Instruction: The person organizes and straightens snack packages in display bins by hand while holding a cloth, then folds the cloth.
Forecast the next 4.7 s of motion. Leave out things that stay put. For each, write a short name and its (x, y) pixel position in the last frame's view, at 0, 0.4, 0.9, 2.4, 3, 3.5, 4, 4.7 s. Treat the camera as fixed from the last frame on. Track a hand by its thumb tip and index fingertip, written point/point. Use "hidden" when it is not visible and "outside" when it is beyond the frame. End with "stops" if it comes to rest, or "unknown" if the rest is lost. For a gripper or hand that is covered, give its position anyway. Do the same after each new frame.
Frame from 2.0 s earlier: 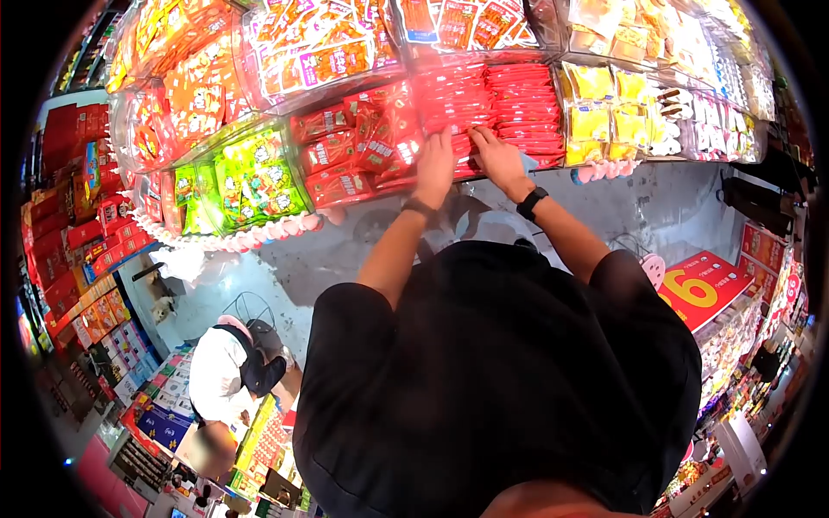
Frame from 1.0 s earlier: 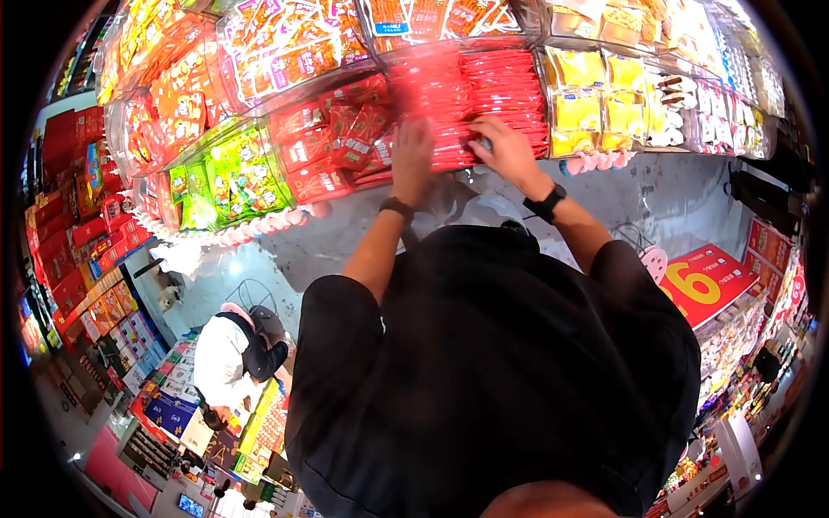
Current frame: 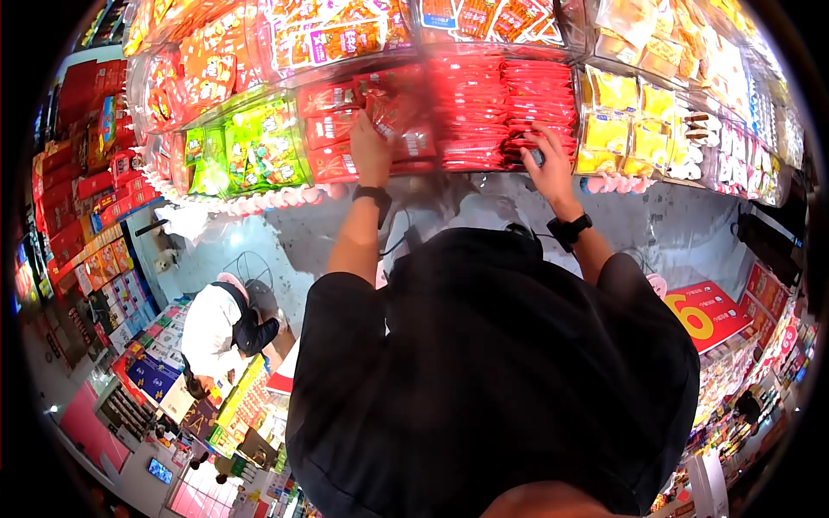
blue-grey cloth: (535, 157) (521, 159) (529, 158) (532, 161) (523, 159) (512, 155) (503, 150) (490, 147)
bunch of red snack packets: (391, 113) (407, 111) (368, 120) (342, 109) (350, 104) (344, 110) (331, 108) (331, 108)
left hand: (393, 133)/(365, 111) (397, 128)/(389, 111) (354, 131)/(351, 113) (321, 110)/(324, 94) (356, 116)/(346, 84) (346, 117)/(338, 91) (342, 171)/(347, 150) (336, 153)/(329, 129)
right hand: (524, 151)/(528, 135) (508, 151)/(511, 140) (517, 152)/(518, 142) (521, 154)/(524, 145) (514, 151)/(515, 142) (501, 148)/(502, 138) (493, 143)/(492, 134) (478, 141)/(474, 132)

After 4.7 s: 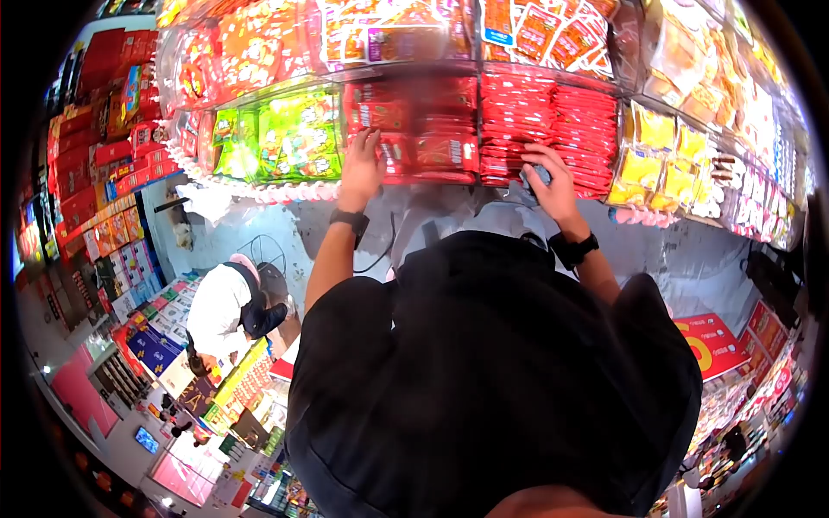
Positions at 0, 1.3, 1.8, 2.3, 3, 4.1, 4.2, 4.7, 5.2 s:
blue-grey cloth: (539, 175) (295, 191) (296, 204) (265, 197) (303, 182) (262, 163) (268, 170) (263, 155) (248, 165)
stack of green snack packets: hidden (277, 172) (293, 153) (254, 154) (278, 138) (235, 150) (243, 154) (252, 143) (241, 141)
left hand: (381, 156)/(377, 131) (251, 165)/(257, 153) (266, 148)/(265, 142) (252, 166)/(257, 159) (274, 155)/(265, 144) (231, 165)/(237, 153) (239, 162)/(244, 150) (258, 158)/(241, 125) (246, 148)/(242, 129)
right hand: (528, 167)/(526, 157) (286, 183)/(291, 169) (287, 163)/(294, 157) (248, 173)/(255, 161) (297, 144)/(303, 139) (253, 138)/(255, 139) (256, 140)/(257, 141) (258, 159)/(257, 124) (240, 154)/(247, 127)

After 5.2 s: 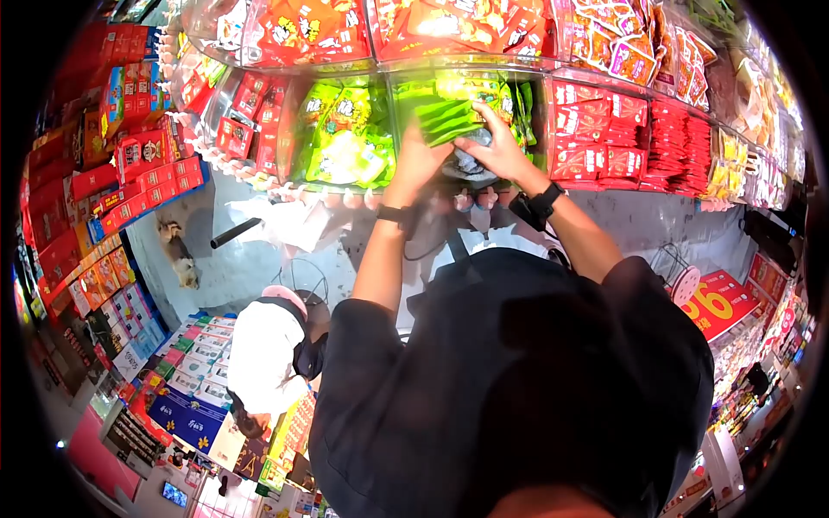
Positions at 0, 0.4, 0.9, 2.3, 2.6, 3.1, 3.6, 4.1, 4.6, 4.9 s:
blue-grey cloth: (469, 159) (492, 165) (494, 157) (499, 182) (506, 178) (518, 169) (513, 167) (523, 166) (533, 166) (539, 166)
stack of green snack packets: (448, 122) (466, 121) (473, 97) (466, 93) (466, 93) (466, 93) (466, 93) hidden hidden hidden
bunch of green snack packets: hidden hidden hidden (470, 135) (472, 137) (468, 141) (469, 139) (431, 135) (413, 140) (419, 140)
left hand: (459, 134)/(450, 105) (461, 147)/(450, 118) (450, 118)/(453, 106) (459, 137)/(455, 120) (460, 141)/(455, 124) (443, 131)/(444, 119) (466, 144)/(462, 133) (423, 149)/(411, 138) (403, 157)/(388, 146) (422, 153)/(414, 139)
right hand: (455, 142)/(463, 103) (480, 146)/(481, 97) (478, 121)/(489, 102) (485, 151)/(491, 128) (500, 142)/(501, 136) (513, 139)/(509, 142) (509, 132)/(507, 137) (510, 162)/(505, 132) (509, 163)/(513, 155) (515, 143)/(522, 124)

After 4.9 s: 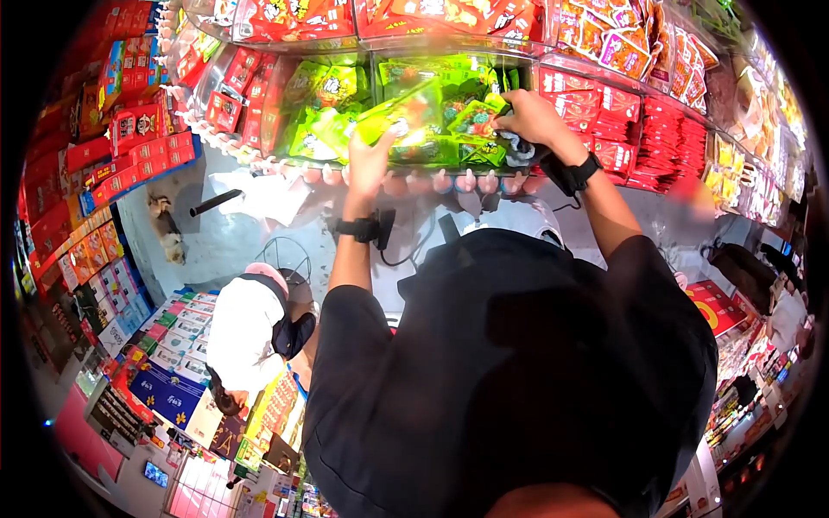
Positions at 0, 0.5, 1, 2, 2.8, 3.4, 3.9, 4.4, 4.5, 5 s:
blue-grey cloth: (518, 149) (497, 151) (493, 148) (469, 159) (469, 153) (470, 153) (474, 131) (504, 127) (505, 136) (516, 135)
bunch of green snack packets: (395, 117) (434, 133) (441, 115) (434, 118) (441, 110) (443, 94) (439, 85) (462, 92) (465, 93) (448, 92)
left hand: (397, 129)/(391, 116) (428, 132)/(422, 118) (426, 126)/(419, 114) (427, 136)/(416, 110) (439, 134)/(430, 104) (421, 98)/(429, 82) (418, 101)/(424, 64) (452, 96)/(430, 74) (459, 97)/(442, 74) (441, 100)/(426, 84)
right hand: (494, 124)/(503, 107) (471, 116)/(484, 107) (477, 108)/(485, 109) (455, 114)/(456, 106) (458, 113)/(464, 100) (449, 101)/(485, 71) (452, 93)/(463, 76) (491, 87)/(510, 83) (495, 90)/(524, 78) (473, 122)/(466, 100)

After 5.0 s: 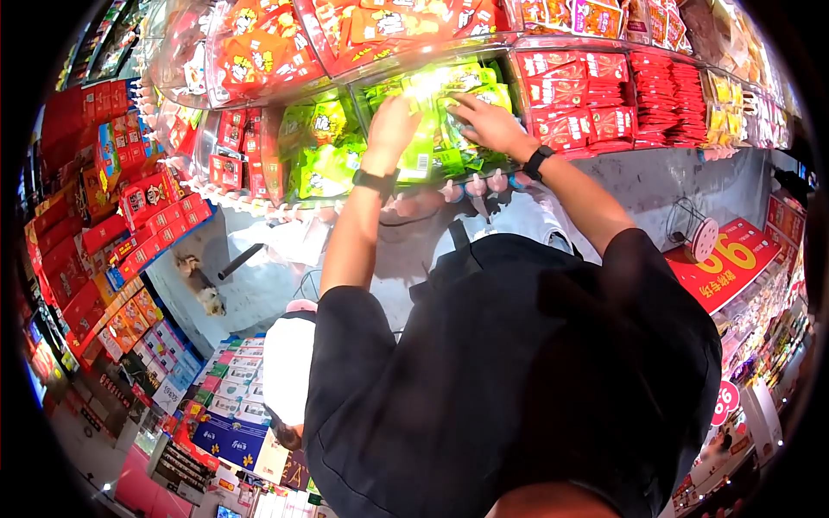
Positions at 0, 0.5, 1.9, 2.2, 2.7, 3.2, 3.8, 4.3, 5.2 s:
blue-grey cloth: (510, 130) (522, 127) (521, 134) (516, 130) (508, 160) (370, 232) (356, 204) (344, 197) (324, 184)
bunch of green snack packets: (434, 101) (427, 115) (434, 104) (418, 107) stops
bunch of lime-green snack pouches: (329, 168) (329, 168) (329, 168) (329, 168) (329, 168) (329, 168) (321, 175) (263, 199) (239, 194)
left hand: (427, 115)/(409, 102) (399, 133)/(394, 120) (415, 88)/(415, 79) (420, 90)/(415, 79) (486, 185)/(467, 155) (322, 155)/(325, 146) (342, 175)/(338, 165) (285, 201)/(282, 186) (266, 189)/(255, 183)
right hand: (465, 127)/(453, 107) (507, 121)/(503, 109) (509, 108)/(504, 96) (508, 109)/(501, 99) (520, 116)/(512, 116) (352, 205)/(351, 200) (354, 158)/(356, 156) (283, 191)/(285, 179) (296, 160)/(304, 146)

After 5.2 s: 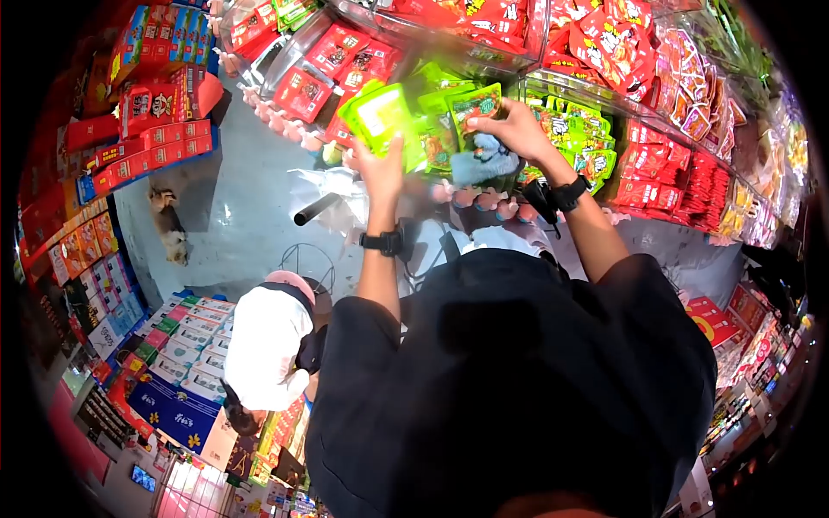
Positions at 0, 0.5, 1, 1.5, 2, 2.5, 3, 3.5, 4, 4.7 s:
blue-grey cloth: (484, 161) (461, 175) (444, 90) (456, 167) (450, 154) (469, 149) (470, 155) (473, 144) (476, 133) (521, 154)
bunch of lime-green snack pouches: (385, 123) (394, 144) (379, 146) (421, 80) (436, 80) (434, 79) (407, 114) (365, 131) (441, 91) (463, 111)
left hand: (399, 134)/(377, 121) (394, 142)/(385, 132) (378, 145)/(367, 136) (438, 112)/(409, 86) (443, 109)/(416, 83) (443, 115)/(433, 96) (398, 117)/(384, 108) (334, 138)/(338, 121) (441, 106)/(432, 80) (460, 142)/(483, 99)
right hand: (471, 121)/(471, 111) (433, 110)/(432, 99) (450, 88)/(459, 87) (445, 112)/(452, 88) (442, 110)/(445, 80) (444, 101)/(444, 82) (453, 101)/(450, 92) (452, 120)/(465, 122) (492, 97)/(486, 95) (544, 124)/(538, 115)

